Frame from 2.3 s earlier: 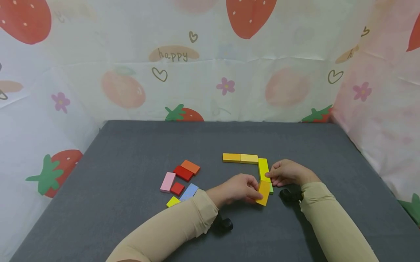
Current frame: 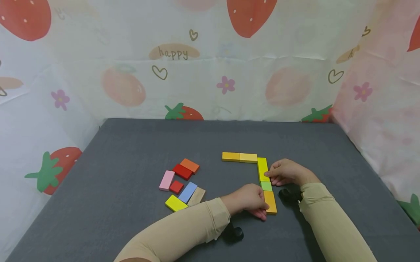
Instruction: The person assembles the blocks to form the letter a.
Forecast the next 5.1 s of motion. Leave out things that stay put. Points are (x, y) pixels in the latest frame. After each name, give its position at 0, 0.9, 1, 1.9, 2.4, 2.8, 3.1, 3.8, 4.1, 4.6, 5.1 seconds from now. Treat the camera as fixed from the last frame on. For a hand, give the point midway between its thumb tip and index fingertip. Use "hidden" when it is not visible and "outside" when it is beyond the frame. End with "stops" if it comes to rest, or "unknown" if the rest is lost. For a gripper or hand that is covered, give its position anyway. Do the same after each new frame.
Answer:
left hand: (261, 202) (262, 202) (263, 203) (261, 204) (254, 194) (239, 180) (227, 176) (208, 181) (203, 184) (200, 191) (198, 195)

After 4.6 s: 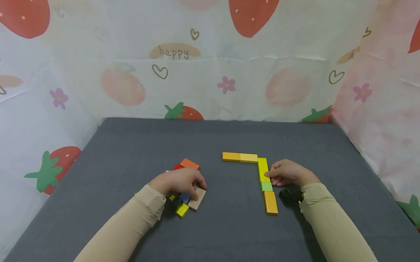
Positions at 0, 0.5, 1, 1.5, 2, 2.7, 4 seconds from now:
natural wood block: (198, 199) (198, 199) (197, 201) (196, 202) (192, 203) (210, 187) (249, 180)
left hand: (200, 191) (198, 195) (198, 199) (199, 198) (197, 196) (206, 180) (240, 174)

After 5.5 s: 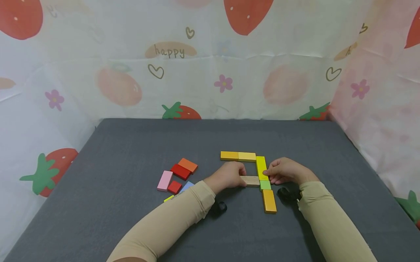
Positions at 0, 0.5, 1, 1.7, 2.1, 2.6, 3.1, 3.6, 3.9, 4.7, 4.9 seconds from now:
light blue block: (187, 187) (187, 187) (187, 187) (187, 187) (187, 187) (187, 187) (186, 193) (188, 193) (189, 194) (203, 182) (210, 177)
left hand: (241, 178) (241, 178) (238, 176) (217, 168) (203, 172) (189, 179) (186, 185) (189, 187) (190, 187) (200, 178) (206, 174)

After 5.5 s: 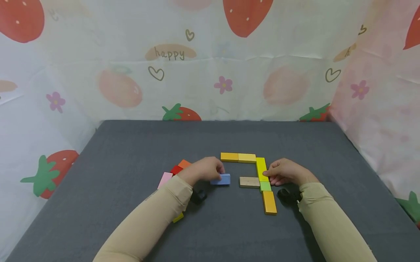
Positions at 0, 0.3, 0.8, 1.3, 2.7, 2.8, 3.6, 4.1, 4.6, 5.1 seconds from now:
light blue block: (221, 179) (225, 180) (229, 181) stops
left hand: (219, 175) (223, 176) (226, 176) (227, 176) (219, 171) (216, 169) (195, 157) (189, 160) (187, 164) (187, 164)

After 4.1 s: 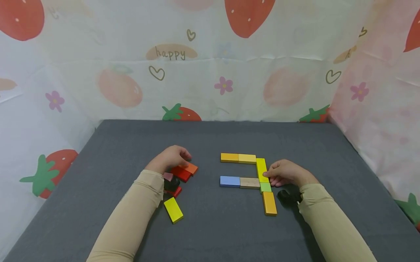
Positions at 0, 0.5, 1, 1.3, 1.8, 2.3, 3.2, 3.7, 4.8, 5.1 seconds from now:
dark orange block: (190, 167) (189, 168) (188, 168) (188, 168) (190, 168) (195, 163) (208, 178) (211, 183) (213, 187) (215, 189)
left hand: (189, 160) (187, 164) (187, 165) (187, 165) (189, 166) (195, 161) (206, 175) (207, 179) (208, 183) (209, 183)

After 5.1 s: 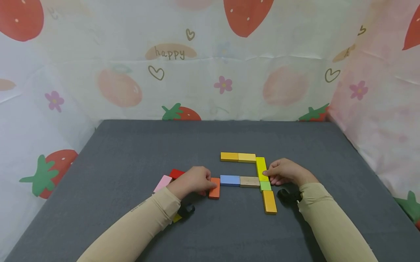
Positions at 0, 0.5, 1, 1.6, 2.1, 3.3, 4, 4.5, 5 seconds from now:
long red block: (176, 173) (176, 173) (176, 173) (176, 173) (180, 175) (183, 172) (190, 171) (197, 176) (204, 187)
left hand: (209, 182) (209, 182) (204, 178) (188, 168) (179, 169) (181, 171) (189, 169) (199, 171) (205, 180)

